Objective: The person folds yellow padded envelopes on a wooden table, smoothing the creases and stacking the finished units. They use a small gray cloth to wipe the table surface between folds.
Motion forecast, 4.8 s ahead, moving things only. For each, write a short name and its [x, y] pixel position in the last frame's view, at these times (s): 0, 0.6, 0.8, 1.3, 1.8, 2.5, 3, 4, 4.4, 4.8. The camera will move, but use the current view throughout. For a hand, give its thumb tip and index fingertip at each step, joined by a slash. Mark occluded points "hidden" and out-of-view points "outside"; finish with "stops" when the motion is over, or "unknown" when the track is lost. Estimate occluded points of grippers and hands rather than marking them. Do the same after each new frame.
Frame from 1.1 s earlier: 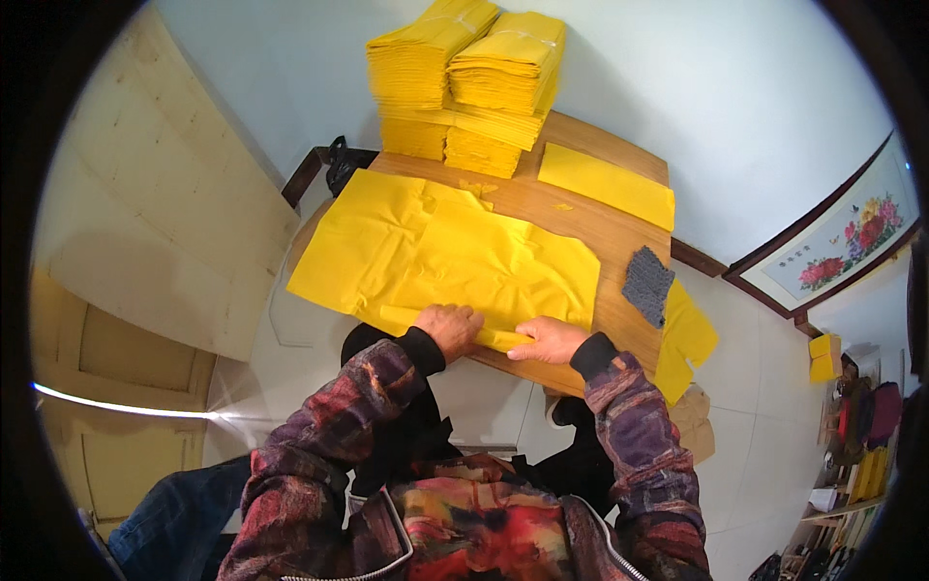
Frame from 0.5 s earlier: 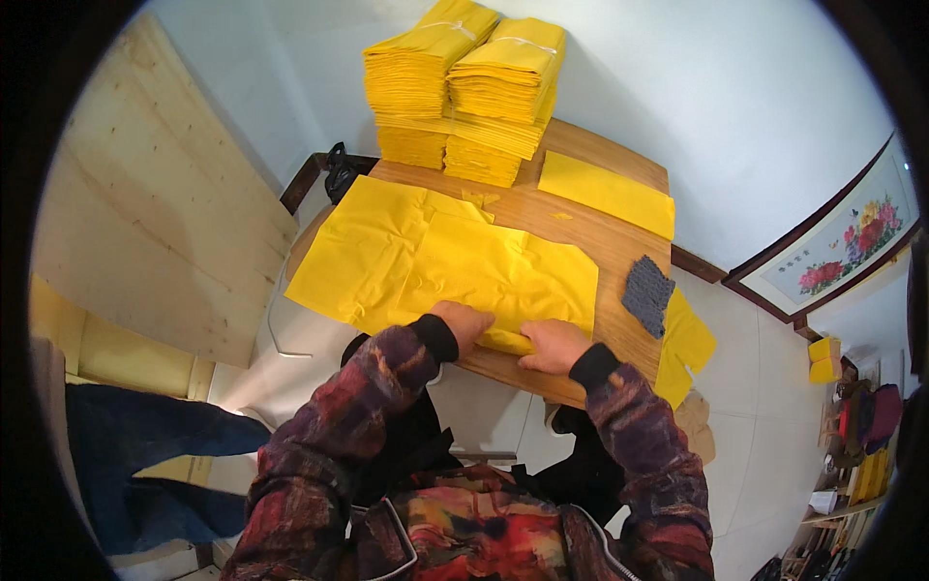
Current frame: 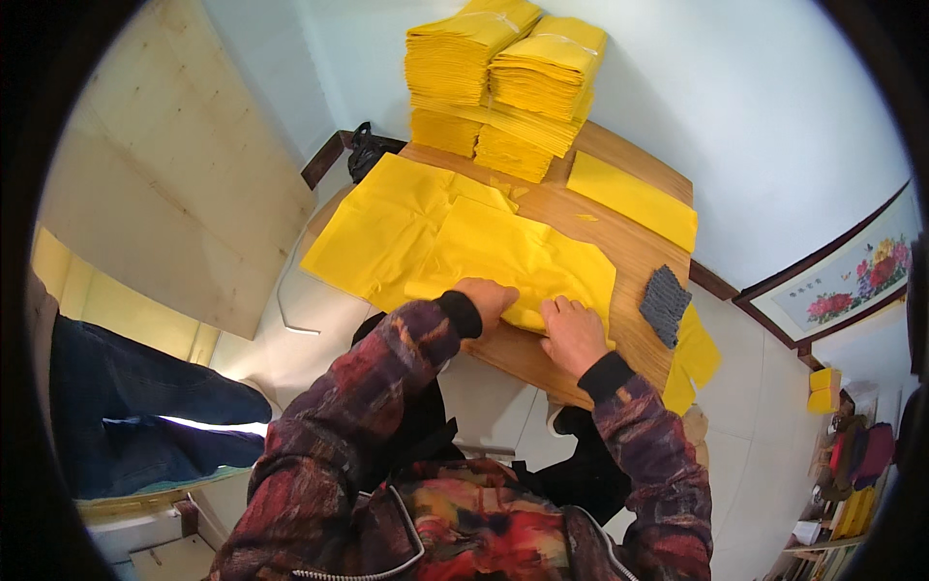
yellow paper sheet: [511, 273] [522, 263] [518, 256] [532, 261] [541, 267] [516, 324] [523, 356] [504, 359] [501, 371] [489, 368]
left hand: [491, 320]/[503, 305] [519, 279]/[527, 270] [531, 272]/[535, 266] [541, 267]/[544, 261] [512, 276]/[519, 253] [495, 311]/[510, 293] [490, 343]/[495, 321] [478, 362]/[489, 338] [468, 370]/[484, 349] [456, 370]/[470, 350]
right hand: [547, 332]/[550, 315] [564, 314]/[568, 296] [574, 304]/[573, 279] [591, 295]/[590, 267] [583, 303]/[598, 275] [577, 356]/[581, 321] [553, 372]/[558, 340] [542, 405]/[543, 376] [543, 417]/[546, 384] [536, 425]/[542, 390]

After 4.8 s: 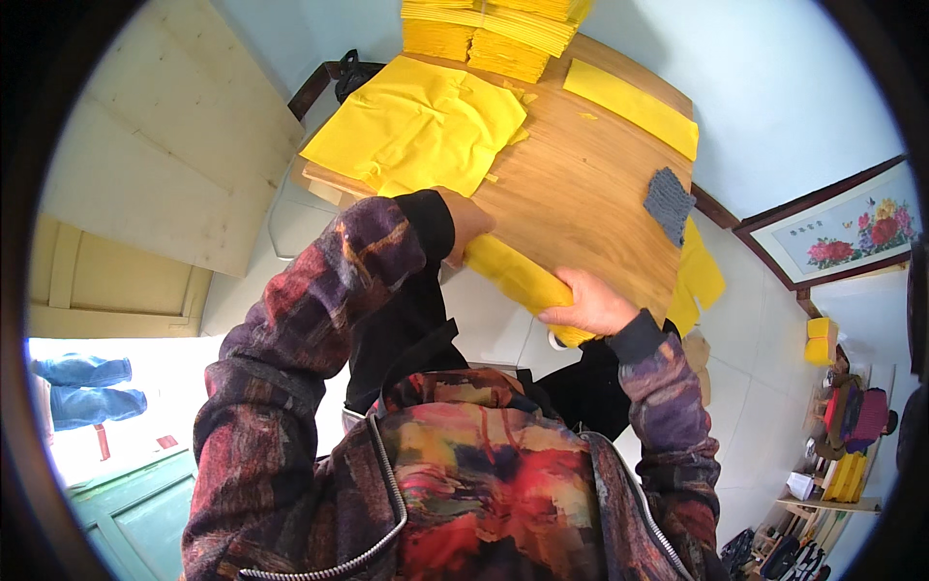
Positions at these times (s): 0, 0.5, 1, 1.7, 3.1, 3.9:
yellow paper sheet: [491, 257] [486, 246] [500, 258] [495, 259] [484, 225] [521, 208]
left hand: [456, 259]/[469, 238] [447, 225]/[458, 215] [469, 229]/[476, 224] [474, 234]/[476, 230] [508, 260]/[506, 238] [534, 237]/[541, 219]
right hand: [543, 320]/[547, 284] [573, 329]/[573, 315] [553, 286]/[557, 257] [543, 335]/[544, 313] [520, 298]/[530, 274] [558, 245]/[554, 246]

